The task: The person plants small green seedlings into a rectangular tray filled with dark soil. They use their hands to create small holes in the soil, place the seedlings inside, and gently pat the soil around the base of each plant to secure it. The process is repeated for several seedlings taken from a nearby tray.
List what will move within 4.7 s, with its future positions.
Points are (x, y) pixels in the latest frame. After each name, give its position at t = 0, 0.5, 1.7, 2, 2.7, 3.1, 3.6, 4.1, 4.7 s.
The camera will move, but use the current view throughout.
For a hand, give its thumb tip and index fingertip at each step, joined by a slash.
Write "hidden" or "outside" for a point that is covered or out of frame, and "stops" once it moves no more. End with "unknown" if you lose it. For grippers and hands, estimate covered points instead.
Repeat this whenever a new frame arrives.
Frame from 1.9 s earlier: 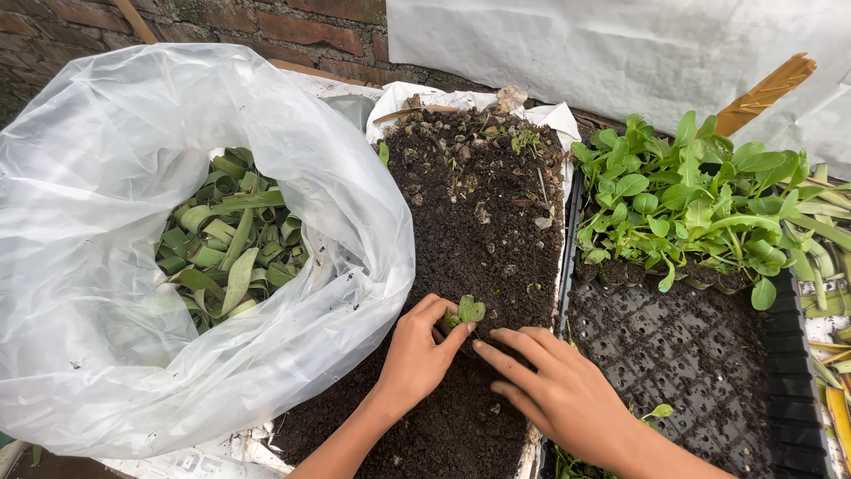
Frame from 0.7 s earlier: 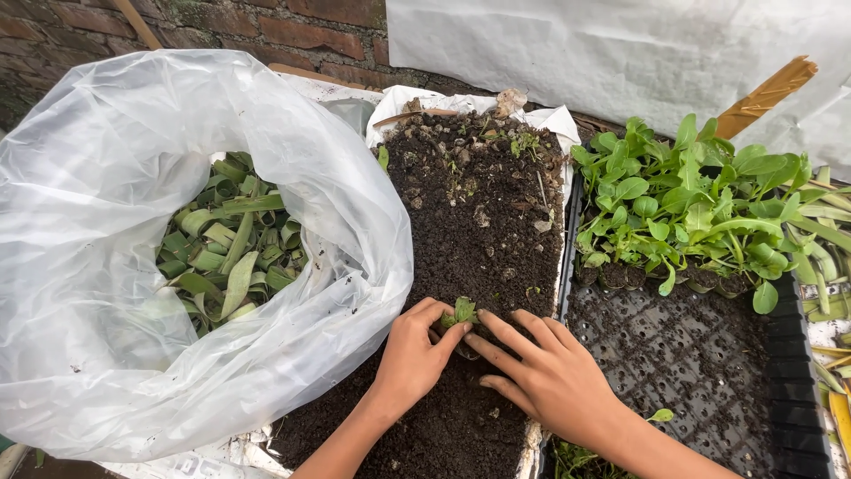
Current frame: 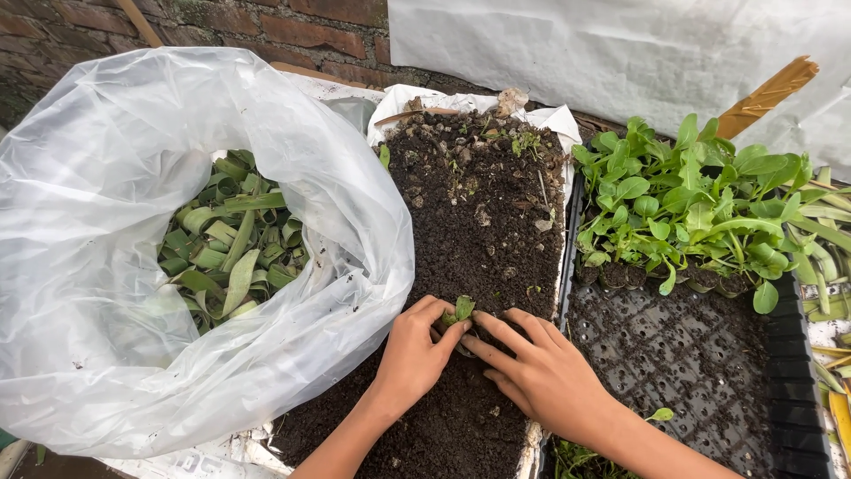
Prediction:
left hand: (466, 322)/(468, 314) (467, 322)/(468, 318) (472, 338)/(469, 315) (467, 354)/(466, 327) (472, 353)/(465, 330) (461, 356)/(448, 325) (465, 349)/(461, 346) (463, 352)/(462, 345) (465, 353)/(465, 341)
right hand: (491, 377)/(468, 340) (481, 355)/(476, 340) (497, 362)/(489, 320) (494, 364)/(481, 344) (487, 347)/(480, 334) (483, 353)/(478, 339) (491, 352)/(489, 331) (496, 369)/(487, 332) (516, 377)/(502, 337)

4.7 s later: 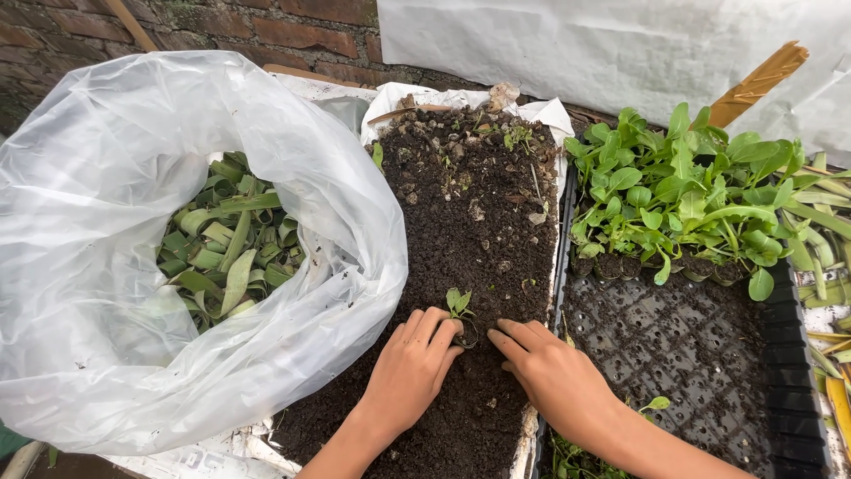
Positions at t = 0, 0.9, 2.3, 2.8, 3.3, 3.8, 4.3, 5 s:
left hand: (458, 346)/(457, 334) (412, 350)/(431, 343) (411, 357)/(441, 327) (431, 325)/(467, 294) (442, 323)/(460, 303) (437, 323)/(456, 299) (438, 320)/(454, 293) (436, 337)/(449, 319)
right hand: (510, 369)/(495, 330) (451, 430)/(427, 398) (457, 442)/(428, 423) (447, 419)/(435, 416) (468, 342)/(459, 314) (473, 375)/(465, 321) (464, 389)/(455, 329) (473, 360)/(476, 320)

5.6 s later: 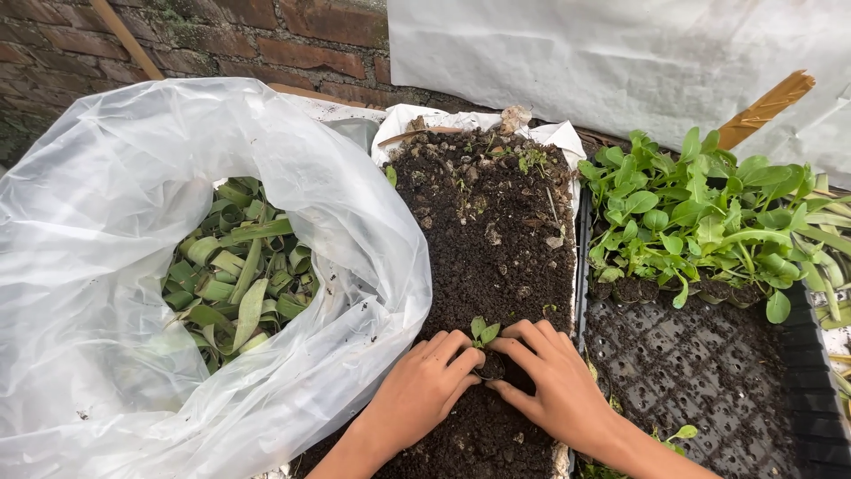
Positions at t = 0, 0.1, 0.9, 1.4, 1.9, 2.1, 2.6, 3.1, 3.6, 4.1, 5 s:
small green seedling: (484, 333) (484, 333) (488, 335) (510, 316) stops
yellow-green leaf strip ring: (488, 369) (489, 369) (488, 369) (488, 369) (483, 357) (488, 357) (473, 371) (478, 376) (321, 323) (312, 300) (302, 274)
left hand: (474, 375)/(475, 366) (478, 375)/(475, 362) (484, 374)/(474, 351) (490, 384)/(489, 340) (484, 365)/(489, 347) (473, 350)/(478, 341) (468, 358)/(470, 350) (466, 371)/(473, 356) (304, 340)/(304, 323) (312, 337)/(305, 340) (292, 344)/(306, 337)
right hand: (492, 384)/(491, 350) (493, 387)/(491, 353) (487, 352)/(489, 347) (518, 331)/(516, 333) (501, 381)/(492, 330) (490, 381)/(488, 362) (497, 371)/(482, 367) (485, 362)/(489, 376) (319, 335)/(325, 332) (310, 247)/(305, 252) (300, 281)/(304, 280)

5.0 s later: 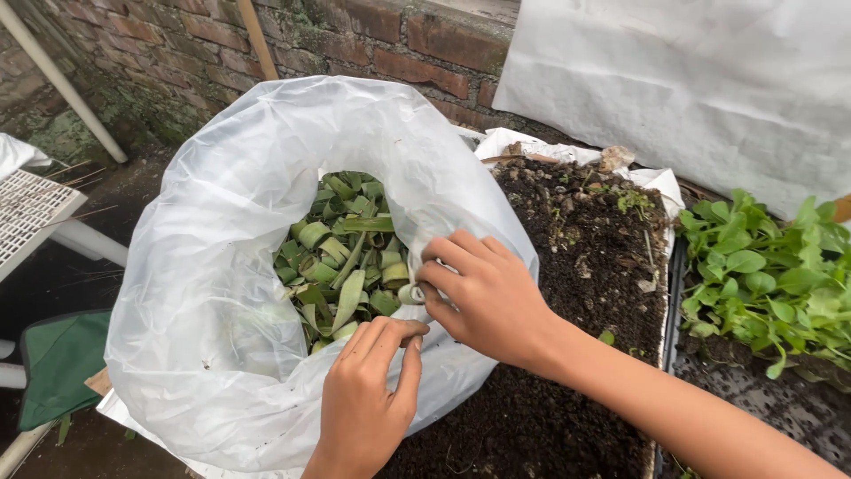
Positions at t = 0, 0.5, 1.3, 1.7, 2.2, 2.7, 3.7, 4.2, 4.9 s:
small green seedling: (606, 339) (606, 339) (606, 339) (606, 339) (606, 339) (606, 339) (593, 372) (594, 369) (578, 371)
green leaf strip ring: (412, 294) (590, 414) (591, 404) (585, 402) (587, 402) (602, 405) (610, 410) (599, 409) (593, 407)
left hand: (413, 343)/(425, 338) (585, 425)/(592, 408) (569, 405)/(578, 405) (565, 405)/(584, 407) (570, 402)/(586, 405) (587, 409)/(595, 404) (600, 413)/(602, 406) (593, 404)/(602, 388) (585, 392)/(588, 389)
right hand: (424, 284)/(429, 283) (592, 400)/(595, 400) (605, 410)/(602, 399) (591, 398)/(601, 397) (591, 394)/(605, 398) (620, 387)/(620, 374) (608, 398)/(611, 394) (601, 400)/(596, 402) (589, 400)/(589, 397)

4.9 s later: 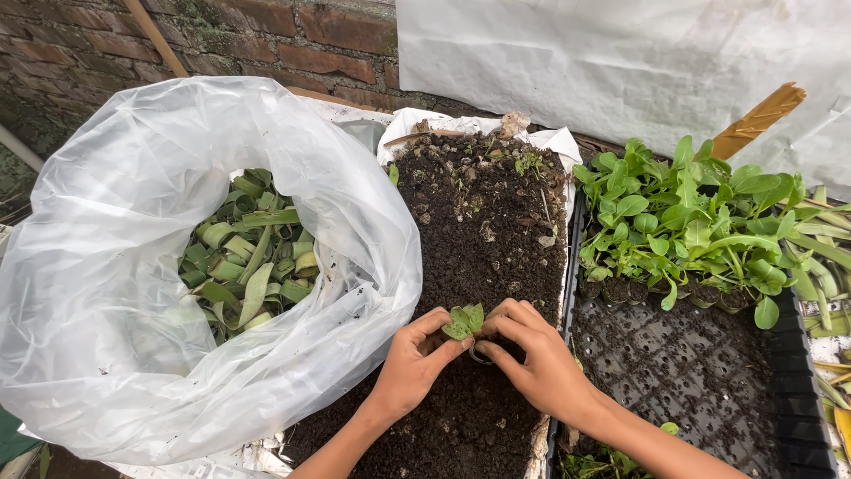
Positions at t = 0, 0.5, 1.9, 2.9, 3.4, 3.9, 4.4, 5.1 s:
small green seedling: (464, 322) (470, 329) (481, 334) stops
right hand: (477, 347)/(480, 344) (484, 346)/(479, 334) (506, 380)/(497, 327) (501, 361)/(493, 334) (504, 370)/(494, 345) (491, 372)/(488, 347) (493, 415)/(484, 392) (488, 392)/(484, 352)

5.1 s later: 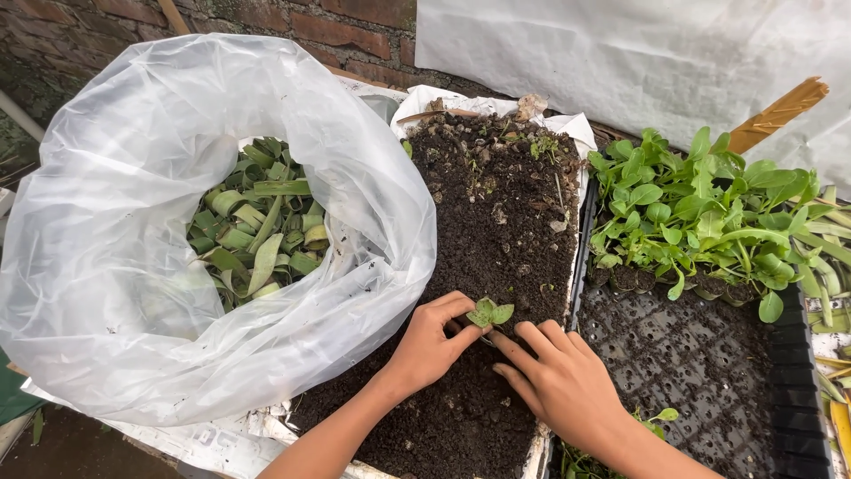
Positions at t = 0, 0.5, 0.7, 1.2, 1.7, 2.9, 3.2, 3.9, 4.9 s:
right hand: (498, 371)/(495, 333) (498, 368)/(497, 335) (475, 406)/(458, 378) (503, 426)/(468, 406) (492, 435)/(477, 422) (511, 351)/(506, 318) (504, 376)/(500, 326) (499, 378)/(491, 330) (508, 370)/(498, 332)

